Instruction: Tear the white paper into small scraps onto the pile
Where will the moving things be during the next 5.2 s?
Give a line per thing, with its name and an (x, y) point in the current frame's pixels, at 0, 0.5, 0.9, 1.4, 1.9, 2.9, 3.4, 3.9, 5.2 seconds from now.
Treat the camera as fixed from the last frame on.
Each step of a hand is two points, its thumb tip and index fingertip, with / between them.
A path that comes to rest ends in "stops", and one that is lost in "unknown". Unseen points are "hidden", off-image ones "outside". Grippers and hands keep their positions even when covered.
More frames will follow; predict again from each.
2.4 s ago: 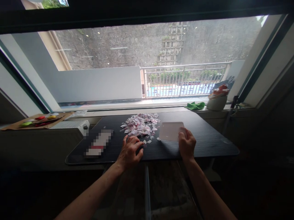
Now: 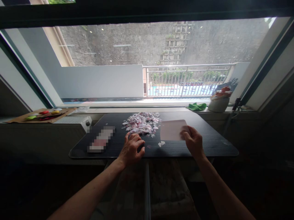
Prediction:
translucent plastic card: (174, 130) (173, 134) (168, 138) (166, 140) (167, 138) (170, 137) (171, 133) (165, 133) (169, 140)
small bunch of white paper scraps: (161, 144) (161, 144) (158, 153) (157, 157) hidden hidden hidden hidden hidden
left hand: (143, 148)/(146, 145) (143, 148)/(145, 145) (143, 147)/(145, 144) (143, 148)/(146, 144) (144, 149)/(146, 146) (149, 142)/(148, 138) (144, 145)/(147, 141) (142, 148)/(144, 142) (145, 145)/(147, 144)
right hand: (184, 132)/(182, 128) (182, 134)/(180, 131) (176, 137)/(173, 133) (176, 138)/(172, 135) (177, 137)/(174, 134) (178, 136)/(176, 132) (179, 133)/(177, 131) (173, 133)/(170, 130) (178, 138)/(175, 135)

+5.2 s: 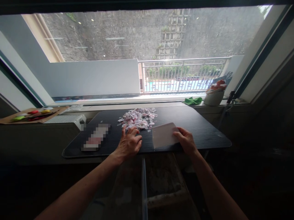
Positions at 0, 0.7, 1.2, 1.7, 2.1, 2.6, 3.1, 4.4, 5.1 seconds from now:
translucent plastic card: (165, 135) (167, 133) (168, 133) (166, 134) (166, 135) (167, 131) (168, 132) (168, 132) (146, 133)
left hand: (141, 141)/(143, 140) (146, 153)/(154, 151) (146, 153)/(154, 149) (137, 141)/(141, 138) (134, 142)/(138, 138) (150, 136)/(150, 131) (136, 137)/(137, 134) (126, 141)/(128, 137) (121, 139)/(124, 139)
right hand: (174, 132)/(171, 129) (177, 131)/(173, 129) (177, 131)/(174, 128) (175, 132)/(171, 129) (176, 132)/(172, 129) (177, 131)/(175, 128) (177, 131)/(174, 129) (176, 131)/(175, 129) (153, 132)/(153, 129)

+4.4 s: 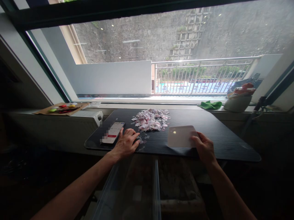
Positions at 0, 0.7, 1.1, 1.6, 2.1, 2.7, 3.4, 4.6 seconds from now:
translucent plastic card: (181, 136) (159, 134) (155, 134) (152, 138) (154, 133) (150, 132) (151, 139) (152, 140)
left hand: (139, 140)/(141, 136) (134, 138)/(136, 138) (133, 137)/(136, 137) stops
right hand: (191, 136)/(189, 133) (166, 134)/(166, 131) (161, 134)/(162, 131) (161, 138)/(160, 134) (161, 136)/(161, 132) (156, 134)/(158, 131) (158, 140)/(159, 136) (159, 142)/(159, 138)

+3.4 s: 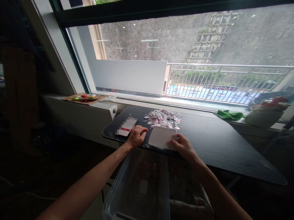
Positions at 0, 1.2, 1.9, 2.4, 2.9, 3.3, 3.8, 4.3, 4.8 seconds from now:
translucent plastic card: (163, 138) (164, 139) (175, 132) (168, 133) (164, 136) (164, 139) (165, 137) (162, 137) (177, 134)
right hand: (170, 140)/(171, 137) (171, 142)/(171, 139) (181, 136)/(183, 133) (175, 135)/(176, 133) (172, 138)/(173, 135) (171, 141)/(172, 137) (172, 140)/(172, 138) (169, 140)/(170, 137) (182, 137)/(184, 135)

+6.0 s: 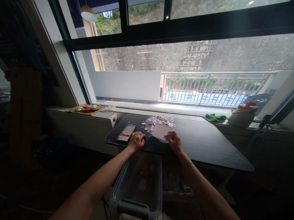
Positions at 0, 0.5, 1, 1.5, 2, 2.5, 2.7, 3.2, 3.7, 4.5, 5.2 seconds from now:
translucent plastic card: (163, 133) (159, 134) (159, 134) (160, 138) (160, 139) (157, 142) (158, 139) (154, 141) (179, 133) (173, 134) (180, 135)
right hand: (167, 136)/(168, 134) (165, 136)/(165, 135) (165, 138)/(165, 136) (167, 139)/(167, 138) (168, 140)/(167, 139) (165, 141)/(164, 141) (165, 141)/(165, 139) (160, 143)/(160, 140) (184, 135)/(184, 133) (180, 136)/(180, 134) (187, 137)/(185, 135)

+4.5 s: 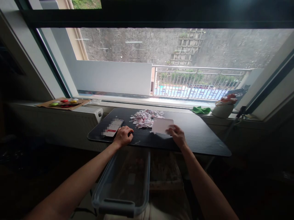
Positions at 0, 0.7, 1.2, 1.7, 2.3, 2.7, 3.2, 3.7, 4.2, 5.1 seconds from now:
translucent plastic card: (163, 126) (169, 127) (166, 127) (167, 128) (162, 128) (162, 127) (163, 127) (162, 127) (165, 125) (159, 129)
right hand: (169, 128)/(169, 126) (175, 129)/(174, 127) (173, 129)/(172, 127) (174, 129)/(173, 127) (169, 130)/(168, 128) (168, 129)/(168, 128) (169, 129)/(169, 127) (168, 129)/(168, 128) (171, 128)/(171, 126) (166, 130)/(166, 129)

